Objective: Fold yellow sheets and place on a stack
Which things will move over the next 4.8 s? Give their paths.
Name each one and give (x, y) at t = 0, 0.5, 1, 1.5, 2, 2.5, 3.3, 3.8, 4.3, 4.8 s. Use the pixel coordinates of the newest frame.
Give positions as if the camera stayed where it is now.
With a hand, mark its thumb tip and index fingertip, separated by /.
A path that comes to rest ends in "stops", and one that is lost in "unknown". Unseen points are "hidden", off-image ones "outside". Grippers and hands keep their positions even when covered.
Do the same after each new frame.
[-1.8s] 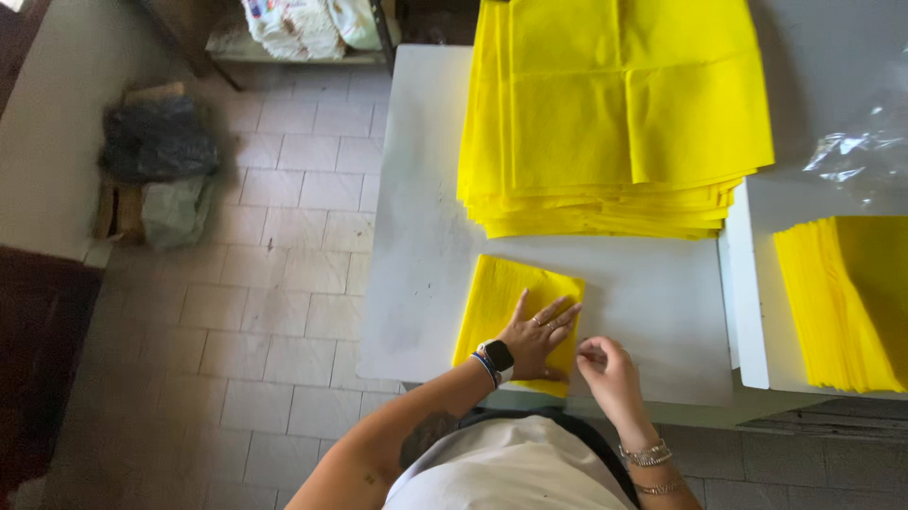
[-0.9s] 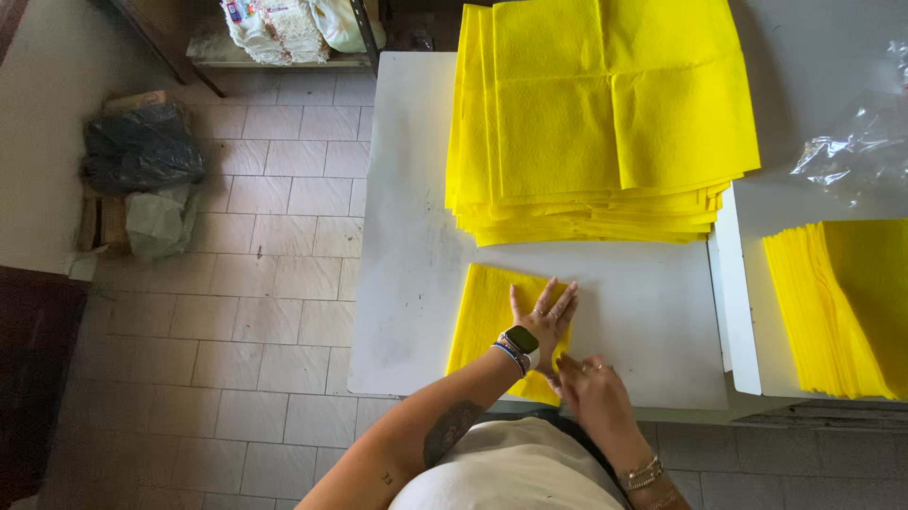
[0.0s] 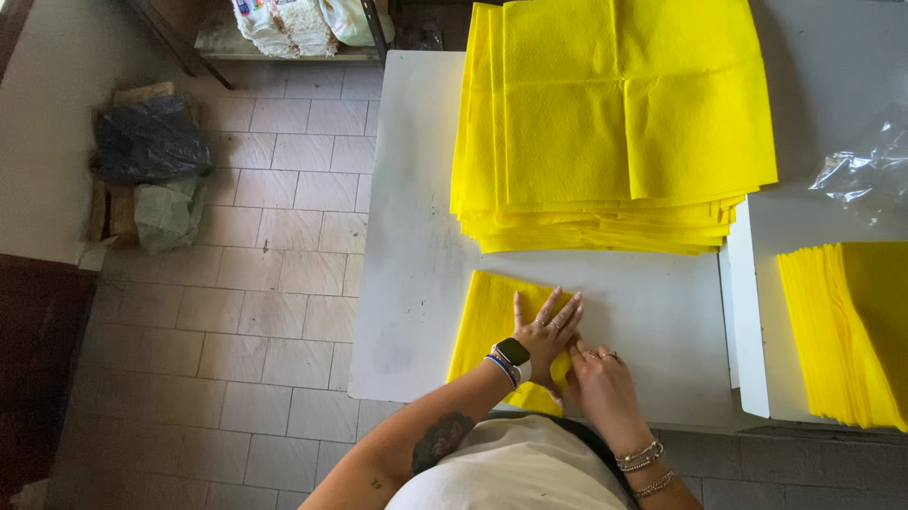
yellow sheet: (514, 340) (511, 342) (513, 340) (511, 339) (669, 342) outside (900, 321) (887, 322) (876, 336) (864, 337)
left hand: (565, 411)/(584, 316) (570, 397)/(584, 310) (557, 392)/(585, 322) (560, 368)/(586, 345) (636, 319)/(597, 242) outside/(907, 237) (874, 363)/(875, 293) (816, 258)/(817, 239) (814, 231)/(840, 245) (819, 235)/(838, 245)
right hand: (575, 378)/(568, 345) (574, 343)/(575, 340) (567, 402)/(578, 347) (545, 399)/(571, 351) (722, 395)/(712, 368) outside outside outside outside (892, 450)/outside

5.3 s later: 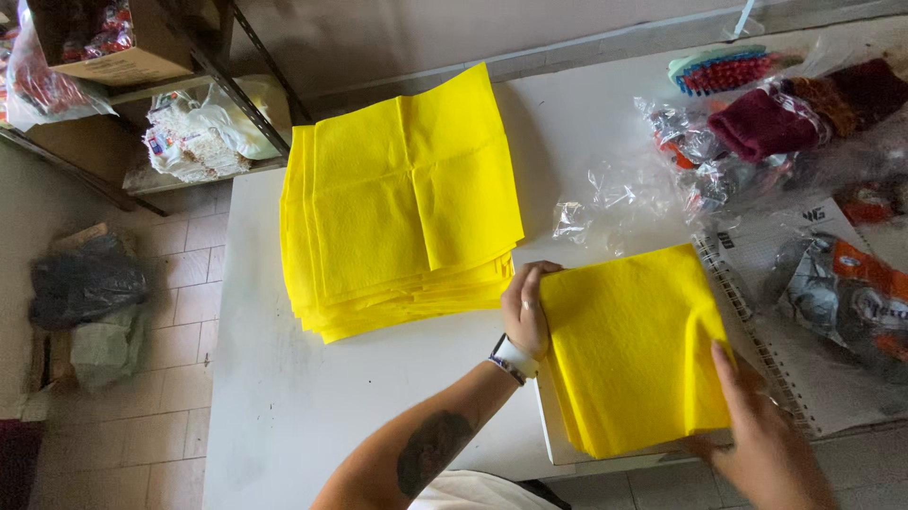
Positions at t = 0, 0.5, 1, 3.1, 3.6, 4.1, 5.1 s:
yellow sheet: (636, 348) (643, 348) (639, 339) (678, 311) stops
yellow sheet: (411, 169) (411, 169) (411, 169) (410, 173) (411, 168) (362, 339) (375, 332)
left hand: (535, 281)/(559, 277) (559, 313)/(556, 281) (639, 351)/(661, 326) (415, 304)/(420, 286) (375, 270)/(370, 264) (322, 474)/(311, 464) (249, 345)/(241, 326)
right hand: (693, 461)/(725, 349) (696, 386)/(731, 350) (702, 394)/(713, 339) unknown

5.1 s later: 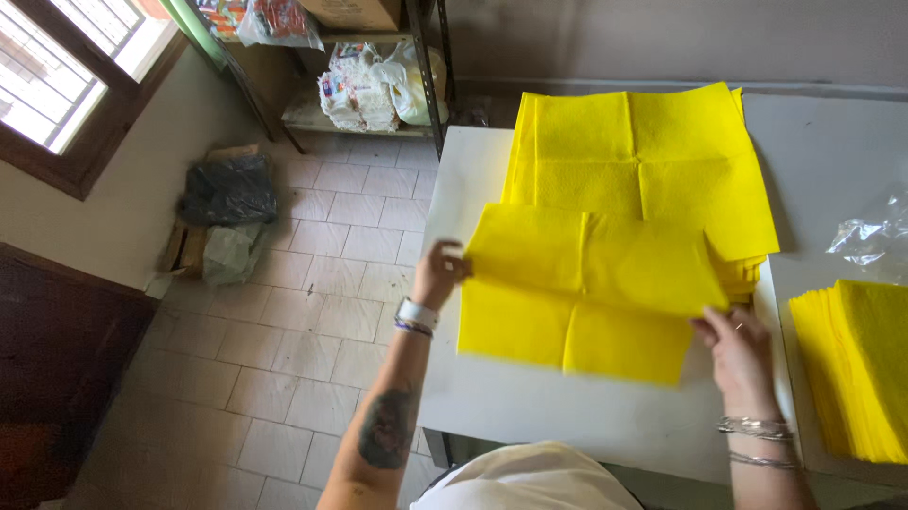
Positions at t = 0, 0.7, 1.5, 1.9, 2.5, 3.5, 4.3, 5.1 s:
yellow sheet: (582, 295) (559, 361) (560, 361) (563, 362) (583, 351) (572, 378) (567, 377) (713, 393)
left hand: (468, 271)/(463, 253) (444, 391)/(434, 374) (521, 378)/(513, 336) (546, 324)/(542, 311) (586, 313)/(578, 314) (527, 317)/(518, 306) (521, 368)/(534, 349) (628, 351)/(629, 347)
right hand: (707, 315)/(713, 322) (666, 430)/(679, 427) (613, 410)/(630, 361) (604, 468)/(595, 454) (616, 464)/(610, 458) (627, 372)/(645, 345) (619, 420)/(619, 409) (795, 508)/(784, 487)

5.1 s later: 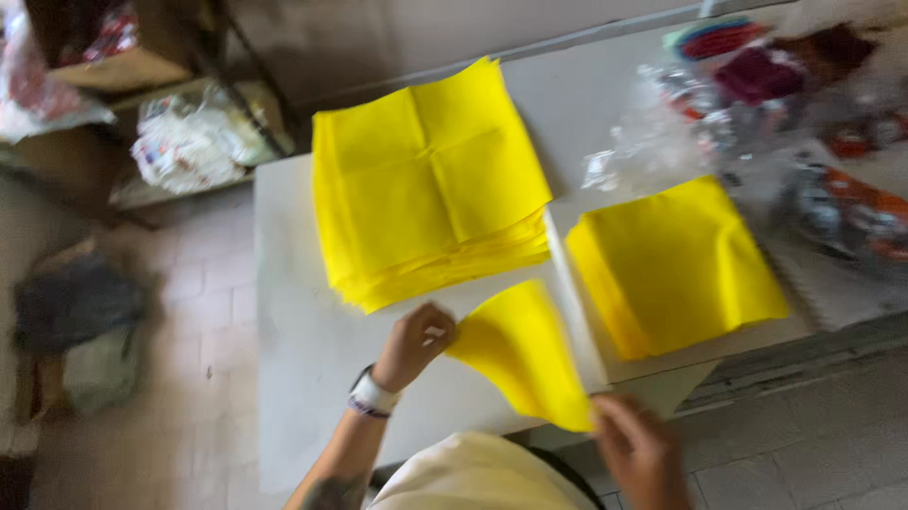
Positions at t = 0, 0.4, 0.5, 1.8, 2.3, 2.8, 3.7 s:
yellow sheet: (525, 351) (509, 414) (523, 433) (564, 280) (633, 266) stops
left hand: (453, 339)/(452, 336) (463, 387)/(489, 382) (499, 396)/(517, 402) (543, 309)/(567, 286) (571, 281)/(639, 253) (604, 270)/(635, 265) (603, 278)/(640, 270)
right hand: (602, 427)/(594, 411) (586, 450)/(591, 436) (575, 463)/(586, 431) (745, 355)/(772, 296) (767, 301)/(776, 289) (778, 330)/(780, 301) (762, 313)/(751, 294)

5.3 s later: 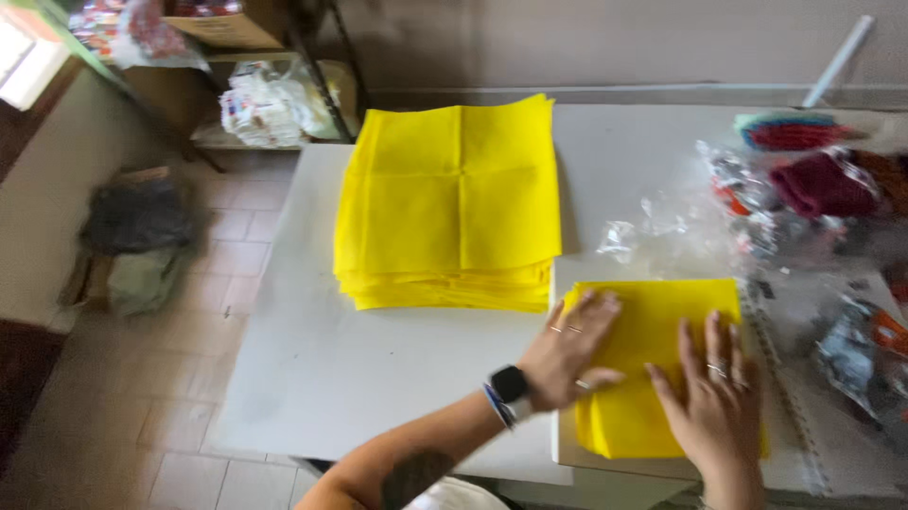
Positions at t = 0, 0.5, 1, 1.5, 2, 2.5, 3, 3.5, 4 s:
yellow sheet: (664, 366) (698, 359) stops
yellow sheet: (461, 174) (465, 173) (434, 296) (422, 332) (421, 334) (395, 311) (377, 380) (373, 394) (376, 389)
left hand: (620, 384)/(617, 313) (488, 287)/(485, 268) (406, 417)/(397, 427) (314, 371)/(319, 369) (343, 314)/(340, 303) (264, 297)/(268, 283) (281, 407)/(277, 388) (350, 437)/(353, 398) (368, 458)/(370, 411)

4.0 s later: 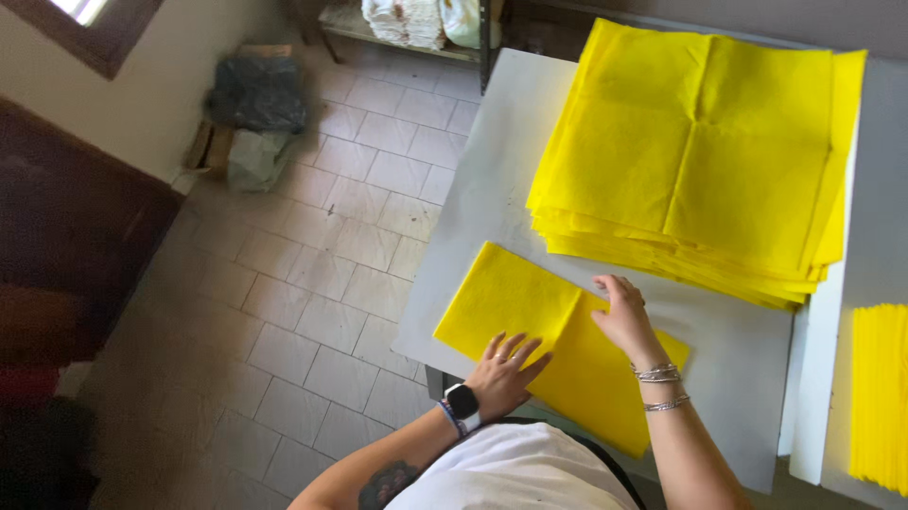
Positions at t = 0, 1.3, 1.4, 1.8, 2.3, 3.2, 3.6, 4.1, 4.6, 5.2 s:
yellow sheet: (556, 340) (569, 352) (565, 356) (582, 360) (641, 347) (777, 428) outside outside outside outside
left hand: (534, 403)/(552, 361) (526, 305)/(525, 308) (530, 297)/(518, 310) (539, 331)/(530, 326) (659, 408)/(656, 386) (629, 346)/(680, 353) outside (824, 348)/outside (872, 317)/outside outside
right hand: (599, 316)/(594, 287) (619, 380)/(629, 357) (611, 387)/(625, 357) (625, 396)/(645, 365) (647, 394)/(651, 379) outside/(819, 509) outside outside outside outside

